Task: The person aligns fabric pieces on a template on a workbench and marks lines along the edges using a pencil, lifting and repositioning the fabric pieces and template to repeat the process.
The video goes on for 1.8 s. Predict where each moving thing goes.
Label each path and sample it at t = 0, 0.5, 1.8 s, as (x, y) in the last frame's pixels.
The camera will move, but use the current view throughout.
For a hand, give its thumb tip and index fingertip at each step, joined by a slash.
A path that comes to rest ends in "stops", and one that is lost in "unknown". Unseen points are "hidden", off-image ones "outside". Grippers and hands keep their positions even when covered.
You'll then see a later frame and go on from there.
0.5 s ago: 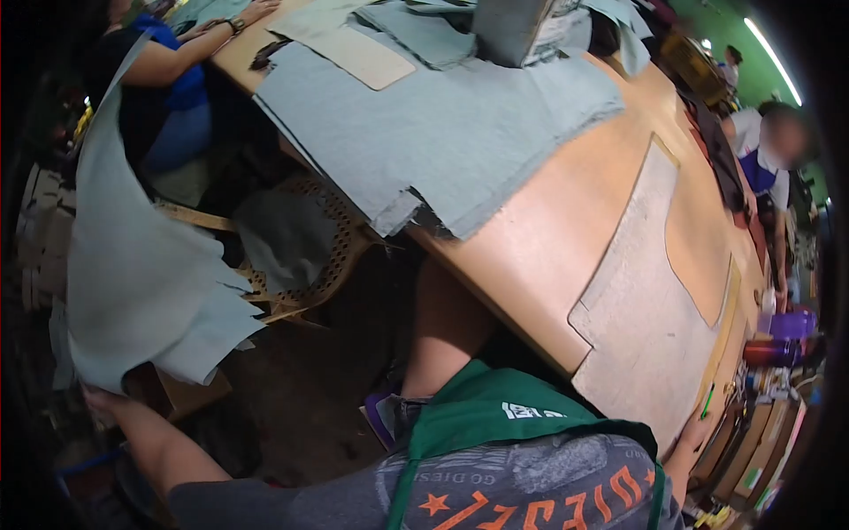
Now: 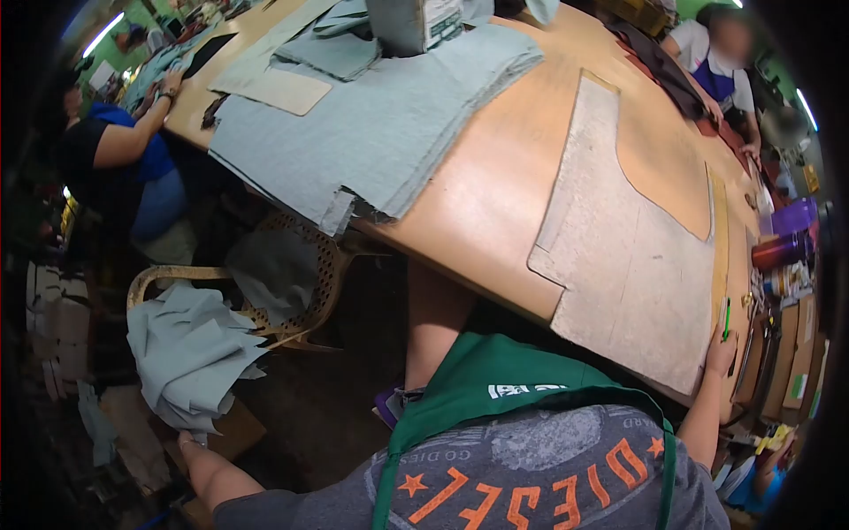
green pencil: (727, 318) (725, 319) (697, 294)
right hand: (721, 324)/(724, 337) (721, 329)/(727, 332) (697, 314)/(704, 309)

